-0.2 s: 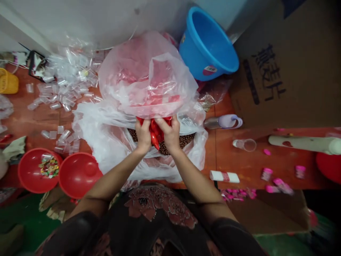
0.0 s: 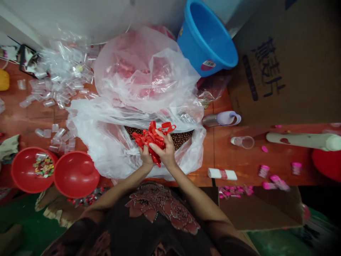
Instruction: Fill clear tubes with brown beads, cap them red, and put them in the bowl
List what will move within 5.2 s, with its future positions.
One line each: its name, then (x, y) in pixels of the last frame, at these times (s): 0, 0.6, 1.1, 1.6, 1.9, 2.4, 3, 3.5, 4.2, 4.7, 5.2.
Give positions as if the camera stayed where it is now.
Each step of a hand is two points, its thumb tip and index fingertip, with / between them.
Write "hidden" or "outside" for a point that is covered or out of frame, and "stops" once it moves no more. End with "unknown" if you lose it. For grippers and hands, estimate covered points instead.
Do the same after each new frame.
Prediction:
handful of red caps: (153, 139) (171, 127) (169, 134) hidden hidden hidden (170, 131) stops
handful of clear tubes: hidden hidden hidden (72, 96) (72, 96) (84, 91) (50, 97) (137, 129) hidden hidden hidden
handful of clear tubes: (60, 138) (60, 138) (60, 138) (60, 138) (60, 138) (60, 138) (60, 138) (60, 138) (69, 143) (76, 130) (35, 132)
left hand: (146, 141)/(150, 143) (173, 123)/(171, 117) (128, 139)/(133, 134) unknown
right hand: (151, 144)/(156, 131) (178, 123)/(178, 115) (158, 135)/(156, 123) (70, 91)/(77, 79) (75, 78)/(85, 68) (73, 84)/(78, 81) (41, 107)/(38, 90) (135, 131)/(137, 126) (82, 143)/(71, 138) (82, 136)/(73, 123) (53, 141)/(36, 120)

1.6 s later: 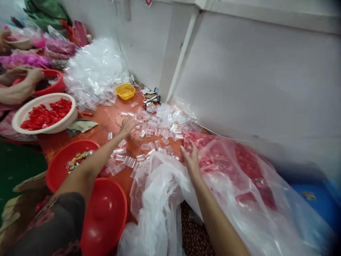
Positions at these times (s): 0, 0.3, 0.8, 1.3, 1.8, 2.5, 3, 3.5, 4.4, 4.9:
handful of clear tubes: (157, 132) (157, 132) (169, 136) (192, 165) (206, 244) hidden hidden hidden hidden hidden
handful of clear tubes: (120, 160) (120, 160) (120, 160) (120, 160) (120, 160) (120, 161) (135, 155) (138, 160) (195, 249) hidden
handful of clear tubes: hidden hidden hidden hidden hidden hidden hidden hidden (130, 141) (123, 143)
right hand: (182, 148)/(189, 142) (177, 130)/(185, 127) (171, 131)/(172, 129) (188, 173)/(195, 158) (206, 247)/(208, 237) (129, 174)/(126, 160) (133, 165)/(138, 147) (138, 178)/(148, 151) (149, 193)/(147, 181) (131, 150)/(134, 133)

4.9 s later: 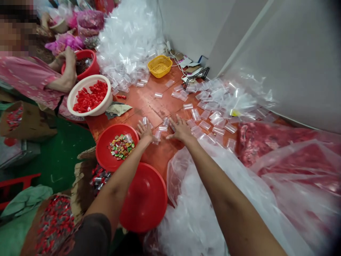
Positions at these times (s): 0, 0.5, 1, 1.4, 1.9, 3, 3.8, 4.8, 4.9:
large white plastic bag of beads: (224, 206) (224, 206) (224, 206) (224, 206) (224, 206) outside outside outside outside
handful of clear tubes: (159, 129) (164, 128) (183, 145) outside outside hidden hidden hidden hidden
left hand: (159, 141)/(146, 121) (166, 135)/(163, 122) (186, 149)/(186, 135) outside/(279, 250) outside outside outside outside outside
right hand: (168, 138)/(171, 119) (168, 135)/(163, 122) (187, 156)/(182, 136) outside outside outside outside outside outside

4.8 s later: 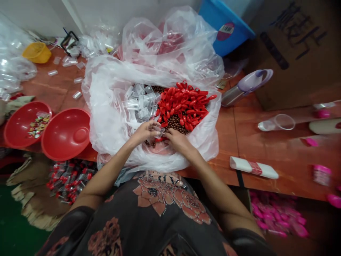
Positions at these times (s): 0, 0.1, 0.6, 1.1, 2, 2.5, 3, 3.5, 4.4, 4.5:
small clear tube: (159, 130) (159, 133) (168, 130) (171, 126) (170, 130) (175, 126) (166, 131) (174, 125) (177, 120) (174, 121)
red cap: hidden (169, 132) (191, 133) (182, 142) (190, 129) (197, 128) (190, 128) (198, 130) (194, 129) (195, 129)
left hand: (159, 134)/(162, 126) (159, 136)/(161, 129) (170, 130)/(168, 125) (176, 124)/(171, 122) (170, 132)/(168, 126) (176, 128)/(174, 122) (166, 136)/(168, 127) (175, 127)/(172, 122) (178, 123)/(175, 117) (176, 124)/(174, 117)
right hand: (166, 139)/(162, 136) (174, 134)/(171, 132) (184, 134)/(188, 128) (183, 144)/(182, 144) (188, 132)/(190, 126) (195, 129)/(197, 122) (191, 129)/(198, 127) (198, 132)/(202, 127) (197, 132)/(197, 126) (197, 131)/(198, 124)

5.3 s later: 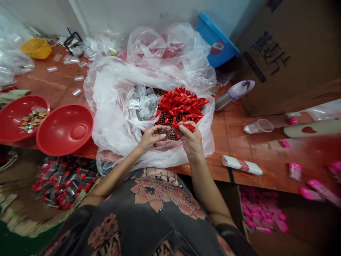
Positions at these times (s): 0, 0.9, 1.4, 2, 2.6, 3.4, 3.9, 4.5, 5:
small clear tube: (165, 130) (162, 141) (157, 146) (160, 139) (162, 138) (156, 144) (137, 142) (77, 126) (77, 126)
red cap: (181, 127) (167, 135) (160, 140) (163, 134) (164, 133) (156, 139) (136, 137) (82, 123) (82, 123)
small clear tube: hidden hidden hidden hidden hidden hidden hidden (136, 104) (155, 120)
left hand: (167, 135)/(168, 128) (168, 150)/(166, 134) (163, 151)/(164, 137) (163, 141)/(161, 128) (163, 140)/(163, 125) (156, 133)/(160, 130) (132, 128)/(139, 124) (138, 110)/(138, 109) (154, 115)/(154, 114)
right hand: (181, 126)/(186, 124) (173, 143)/(172, 139) (164, 153)/(165, 144) (158, 145)/(161, 130) (159, 147)/(163, 129) (150, 154)/(155, 140) (146, 155)/(146, 137) (162, 129)/(161, 126) (177, 134)/(175, 130)

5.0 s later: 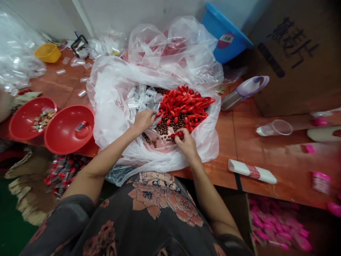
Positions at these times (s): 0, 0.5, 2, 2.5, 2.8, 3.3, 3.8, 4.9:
small clear tube: (155, 121) (163, 131) hidden (171, 131) (168, 135) (166, 138) (164, 138) (160, 141)
red cap: (177, 135) (182, 135) (182, 138) (178, 126) (173, 130) (169, 132) (169, 134) (161, 133)
left hand: (153, 116)/(154, 114) (166, 135)/(164, 130) unknown
right hand: (177, 136)/(176, 131) (182, 138)/(180, 131) (178, 137)/(181, 134) (181, 127)/(181, 123) (177, 131)/(174, 126) (177, 142)/(169, 138) (175, 142)/(169, 132) (157, 146)/(159, 129)

